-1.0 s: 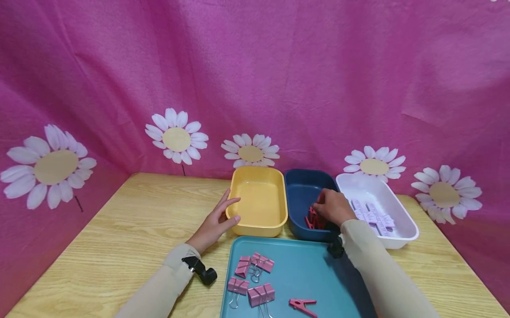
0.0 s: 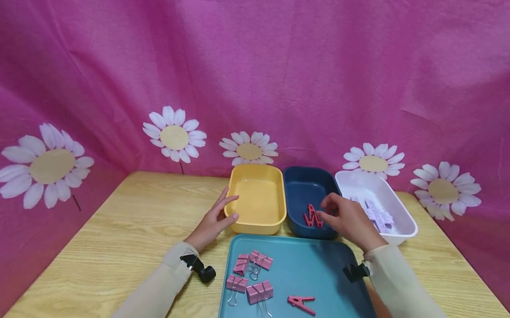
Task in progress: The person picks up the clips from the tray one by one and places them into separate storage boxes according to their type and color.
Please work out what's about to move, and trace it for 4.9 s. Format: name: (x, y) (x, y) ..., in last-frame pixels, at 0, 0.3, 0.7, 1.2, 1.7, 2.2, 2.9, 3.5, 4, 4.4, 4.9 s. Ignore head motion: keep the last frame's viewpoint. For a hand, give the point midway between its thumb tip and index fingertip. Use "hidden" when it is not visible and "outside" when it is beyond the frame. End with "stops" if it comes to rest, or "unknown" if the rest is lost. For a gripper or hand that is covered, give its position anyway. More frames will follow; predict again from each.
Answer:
red clothespin: (300, 304) (300, 304) (300, 304) (300, 304) (300, 304) (300, 304) (298, 302) (298, 301) (297, 300) (297, 296) (296, 286)
right hand: (320, 210) (318, 221) (315, 236) (307, 253) (301, 271) (295, 288) (295, 296) (296, 298) (295, 297) (295, 294) (295, 284)

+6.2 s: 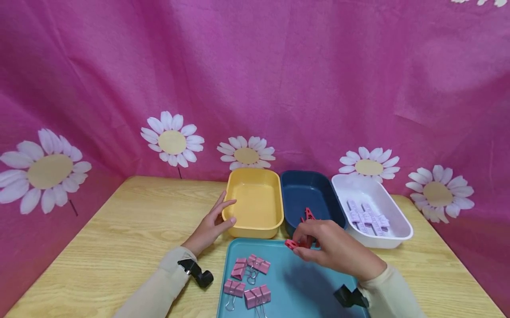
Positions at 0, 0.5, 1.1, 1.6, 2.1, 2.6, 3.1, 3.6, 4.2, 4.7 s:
red clothespin: (295, 246) (298, 230) (300, 218) (307, 210) (310, 211) (312, 214) (312, 215) (312, 220) (311, 223) (313, 225)
right hand: (296, 246) (296, 229) (299, 217) (306, 210) (310, 210) (313, 211) stops

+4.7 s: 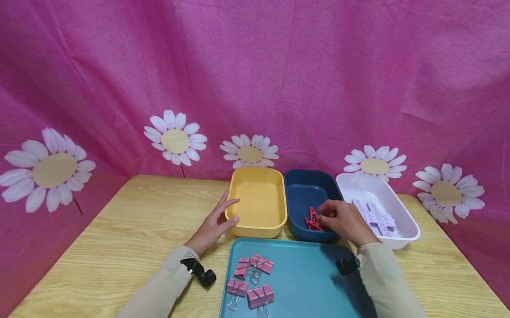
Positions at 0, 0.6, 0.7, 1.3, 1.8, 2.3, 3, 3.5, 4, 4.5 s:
right hand: (318, 213) (309, 213) (306, 214) (291, 221) (280, 230) (272, 239) (264, 252) (260, 258) (256, 260) (256, 262)

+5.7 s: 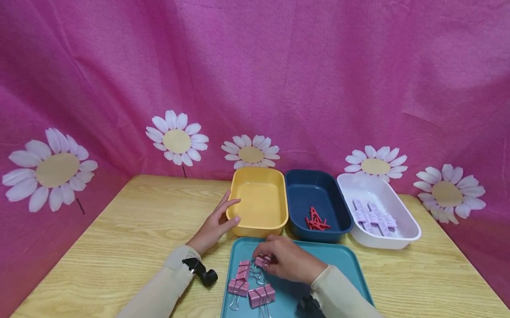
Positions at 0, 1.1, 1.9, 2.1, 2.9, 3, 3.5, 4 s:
pink binder clip: (263, 261) (268, 248) (267, 229) (266, 226) (262, 212) (261, 211) (265, 211) (268, 211)
right hand: (260, 259) (265, 246) (263, 225) (262, 222) (260, 209) (260, 208) (263, 207) (267, 208)

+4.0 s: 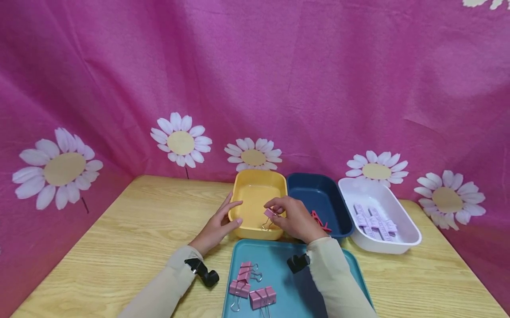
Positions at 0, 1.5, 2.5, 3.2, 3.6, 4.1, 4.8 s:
pink binder clip: (270, 214) (259, 222) stops
right hand: (269, 210) (272, 213) (265, 218) (257, 226) (254, 232) (247, 240) (245, 248)

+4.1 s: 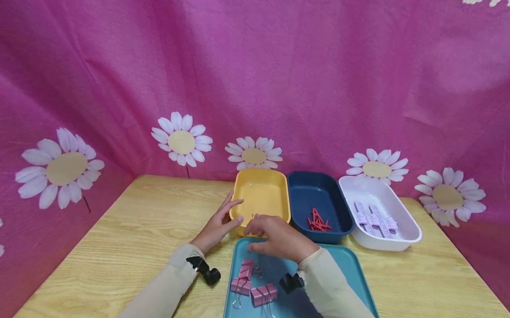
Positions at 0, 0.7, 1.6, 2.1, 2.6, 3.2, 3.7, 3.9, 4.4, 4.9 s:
pink binder clip: (246, 269) (246, 269) (246, 269) (246, 269) (246, 268) (245, 268) (246, 266) (246, 263) (247, 257) (248, 251)
right hand: (249, 238) (246, 246) (244, 260) (246, 267) (247, 269) (246, 268) (246, 265) (246, 263) (247, 256) (247, 251)

